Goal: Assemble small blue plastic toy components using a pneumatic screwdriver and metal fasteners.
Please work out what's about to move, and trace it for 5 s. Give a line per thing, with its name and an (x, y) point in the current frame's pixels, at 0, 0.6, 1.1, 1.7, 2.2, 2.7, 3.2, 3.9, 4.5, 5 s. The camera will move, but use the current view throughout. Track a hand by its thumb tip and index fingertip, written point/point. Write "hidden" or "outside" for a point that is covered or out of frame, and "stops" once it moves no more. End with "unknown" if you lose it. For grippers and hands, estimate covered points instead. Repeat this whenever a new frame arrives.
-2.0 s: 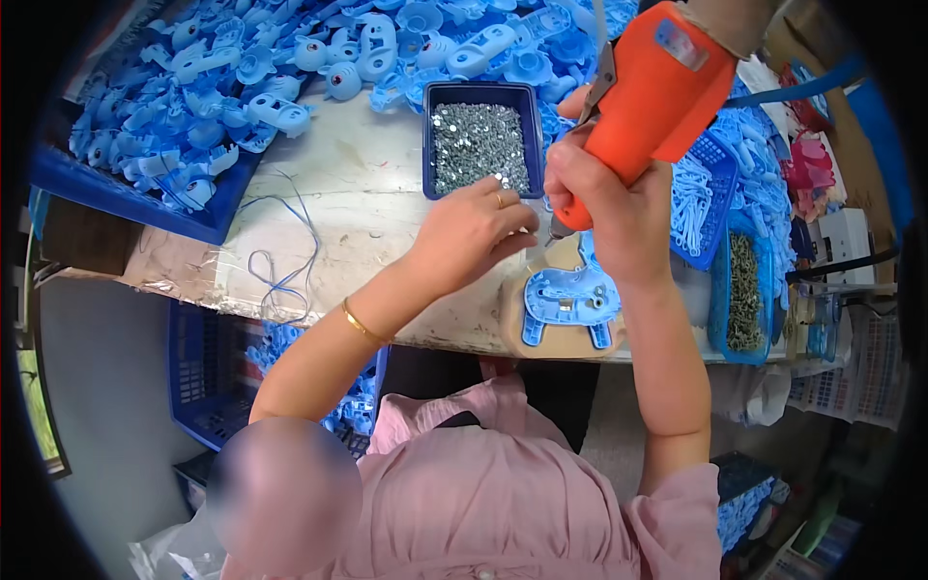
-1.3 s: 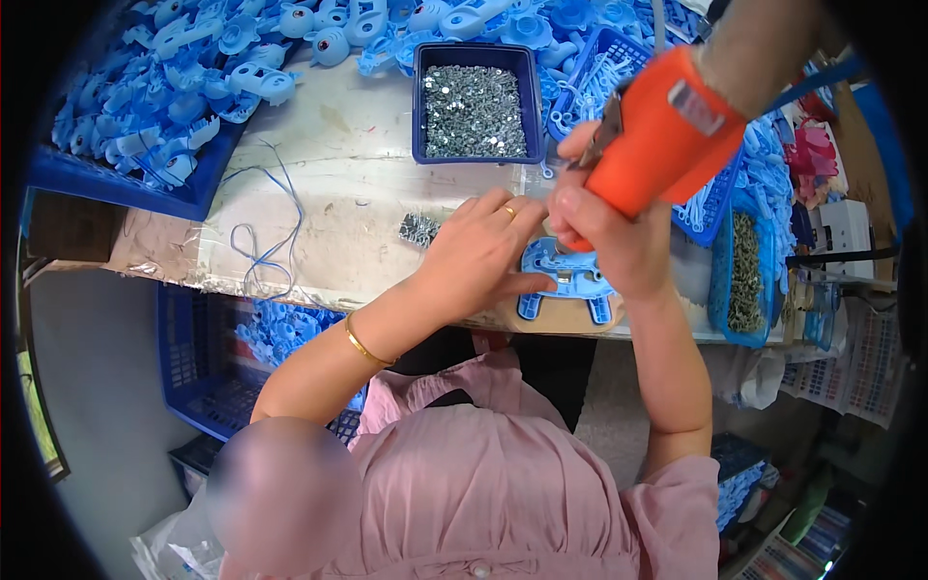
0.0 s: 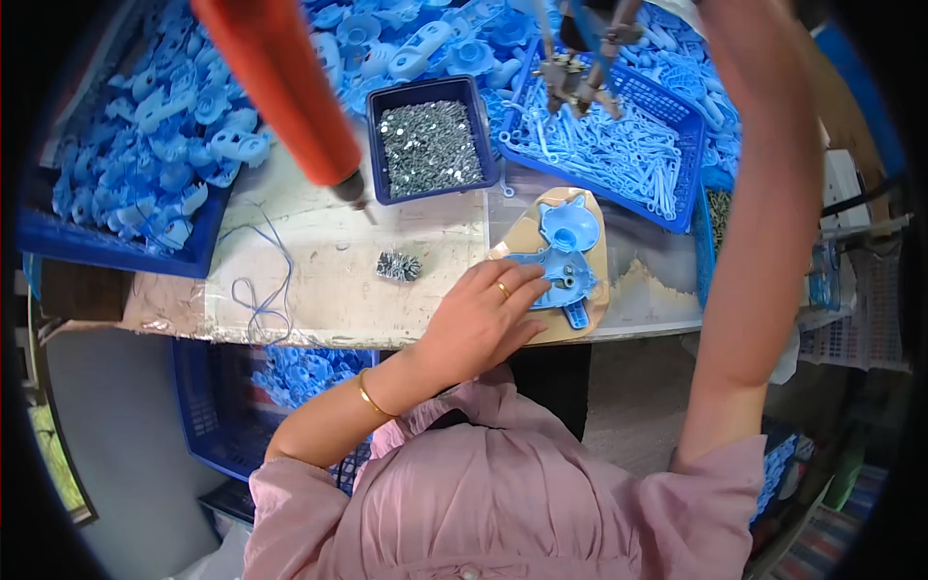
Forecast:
black pneumatic screwdriver: (587, 29) (721, 143) (706, 133) outside stops
blue animal toy shell: (558, 270) (551, 262) (546, 261) (328, 412) hidden hidden hidden hidden hidden hidden
blue animal toy shell: hidden hidden hidden hidden hidden hidden hidden hidden (541, 31) (659, 164)
small blue toy leg: hidden hidden hidden (730, 173) (635, 290) (522, 283) (511, 280) stops
small blue toy leg: hidden hidden hidden hidden hidden hidden (585, 277) (572, 306) stops
left hand: (536, 324)/(541, 283) (543, 312)/(552, 291) (541, 311)/(546, 294) (323, 443)/(310, 421) (582, 323)/(607, 256) (490, 323)/(512, 300) (495, 327)/(503, 309) (514, 332)/(523, 310) (511, 325)/(517, 305) (501, 340)/(512, 319)
right hand: outside (689, 145)/(670, 89) (676, 124)/(674, 77) (730, 185)/(737, 171) (615, 306)/(616, 289) (725, 143)/(737, 146) (589, 272)/(582, 252) (512, 22)/(499, 9) (601, 32)/(587, 29) (662, 191)/(671, 148)

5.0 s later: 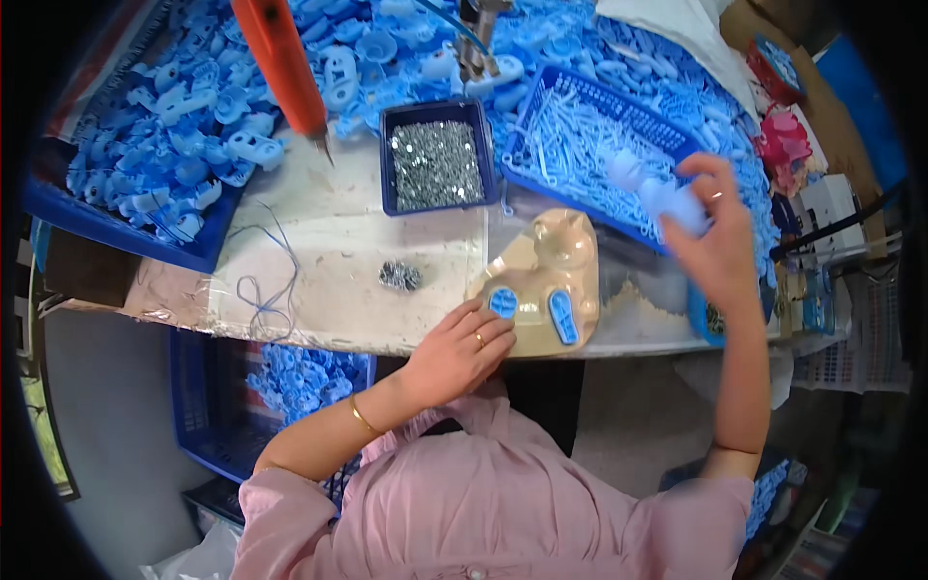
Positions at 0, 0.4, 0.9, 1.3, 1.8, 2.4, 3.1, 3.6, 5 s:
blue animal toy shell: (661, 194) (546, 284) stops
thin blue rod with ring: hidden hidden hidden hidden (661, 170) (580, 328) (576, 309) (570, 312) (558, 319)
small metal spring: hidden hidden hidden hidden hidden hidden hidden (727, 284) (565, 302)
left hand: (501, 355)/(514, 335) (494, 361)/(510, 341) (499, 356)/(510, 342) (500, 361)/(515, 348) (517, 351)/(538, 335) (576, 339)/(576, 330) (563, 315)/(561, 312) (558, 313)/(558, 317) (548, 324)/(535, 316)
right hand: (664, 221)/(675, 179) (533, 338)/(523, 297) (553, 333)/(526, 314) (622, 215)/(619, 202) (658, 171)/(654, 161) (650, 310)/(644, 295) (710, 285)/(711, 271) (735, 277)/(725, 267) (569, 300)/(566, 296)

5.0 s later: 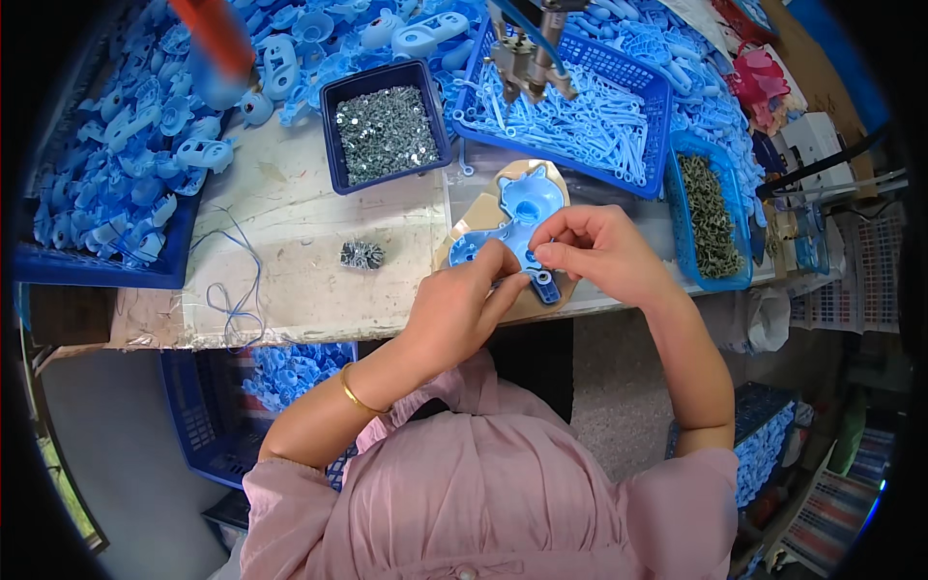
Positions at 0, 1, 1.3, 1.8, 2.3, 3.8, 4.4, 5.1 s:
orange electric screwdriver: (215, 29) (215, 29) (215, 29) (215, 29) (215, 29) (503, 30) (553, 70) (565, 96)
blue animal toy shell: (510, 236) (510, 236) (513, 248) (513, 249) (510, 248) (497, 251) (497, 251) (491, 258)
thin blue rod with ring: (529, 275) (506, 254) (506, 252) (508, 252) (506, 253) hidden hidden hidden
left hand: (519, 283)/(503, 276) (490, 271)/(481, 226) (484, 267)/(480, 240) (481, 260)/(474, 260) (482, 258)/(473, 260) (432, 198)/(413, 188) (470, 249)/(463, 235) (481, 278)/(474, 237)
right hand: (537, 254)/(533, 250) (541, 250)/(540, 230) (540, 250)/(538, 233) (540, 252)/(533, 237) (543, 255)/(540, 240) (402, 96)/(403, 58) (436, 160)/(416, 98) (444, 179)/(434, 131)

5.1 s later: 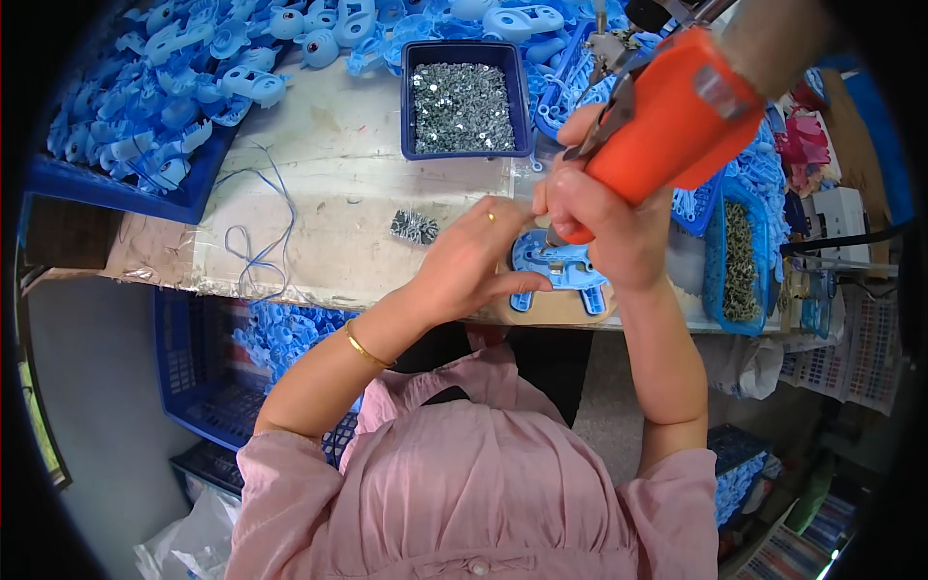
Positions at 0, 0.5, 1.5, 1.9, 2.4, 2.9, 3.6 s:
orange electric screwdriver: (667, 128) (643, 148) outside stops
black pneumatic screwdriver: (650, 17) (650, 17) (650, 17) (773, 148) (785, 181) (791, 84) (791, 84)
blue animal toy shell: (560, 261) (556, 264) (584, 253) (580, 250) (580, 246) (578, 297) hidden
small blue toy leg: (593, 299) (593, 299) (593, 299) (593, 299) (593, 299) (550, 367) hidden
left hand: (541, 277)/(543, 235) (544, 293)/(542, 217) (545, 306)/(559, 266) (559, 303)/(570, 276) (567, 294)/(577, 275) (516, 340)/(520, 322) (431, 367)/(440, 322)
right hand: (568, 177)/(559, 125) (557, 180)/(559, 162) unknown

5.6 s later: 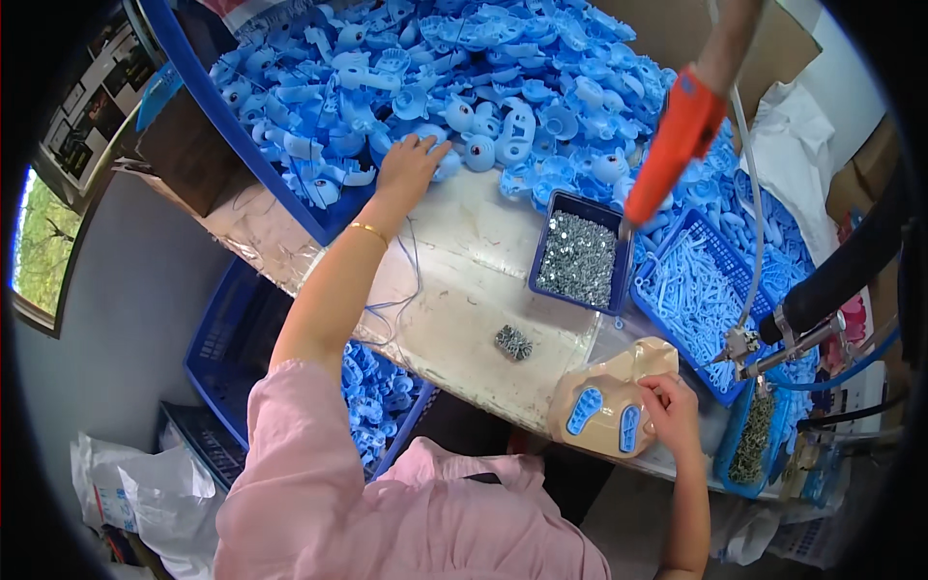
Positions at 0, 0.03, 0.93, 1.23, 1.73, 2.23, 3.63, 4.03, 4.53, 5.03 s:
blue animal toy shell: (432, 149) (437, 149) (635, 393) (627, 401) stops
thin blue rod with ring: hidden hidden hidden hidden hidden hidden hidden (681, 367) (636, 405) (639, 412)
left hand: (424, 165)/(447, 141) (427, 160)/(449, 136) (587, 438)/(599, 376) (574, 426)/(608, 374) (574, 425)/(609, 373) (574, 422)/(606, 374) (580, 423)/(611, 381) (633, 406)/(642, 375) (644, 397)/(643, 409) (642, 424)/(638, 418)
right hand: (646, 394)/(644, 386) (647, 394)/(645, 386) (627, 444)/(623, 422) (615, 442)/(609, 419) (615, 437)/(607, 413) (713, 327)/(714, 318) (714, 333)/(713, 325) (694, 369)/(701, 366) (750, 431)/(756, 430) (732, 417)/(726, 413)

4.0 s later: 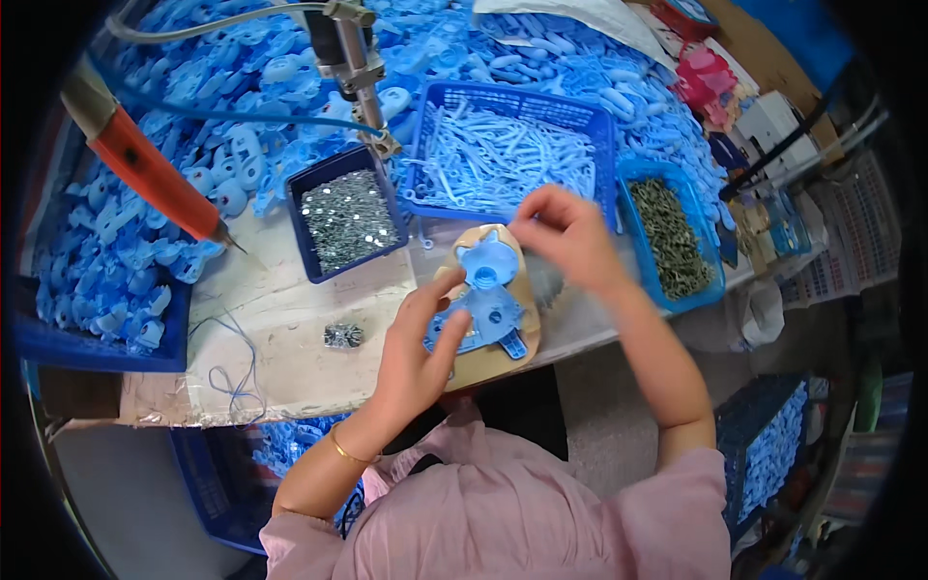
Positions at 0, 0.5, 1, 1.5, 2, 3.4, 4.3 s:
orange electric screwdriver: (152, 174) (152, 174) (152, 174) (152, 174) (152, 174) (152, 174) (327, 109)
blue animal toy shell: (481, 309) (481, 309) (481, 309) (481, 309) (481, 309) (457, 323) (427, 326)
thin blue rod with ring: (496, 239) (465, 316) (481, 316) (492, 330) (485, 332) hidden hidden
small metal spring: hidden hidden (600, 256) (507, 316) (489, 328) hidden hidden
left hand: (466, 317)/(456, 280) (462, 304)/(482, 311) (493, 326)/(489, 320) (502, 331)/(486, 324) (485, 344)/(479, 344) (452, 329)/(442, 320) (354, 243)/(346, 239)
right hand: (513, 230)/(518, 221) (657, 231)/(663, 225) (609, 239)/(602, 239) (510, 309)/(508, 311) (494, 340)/(486, 321) (466, 304)/(459, 288) (288, 190)/(302, 155)

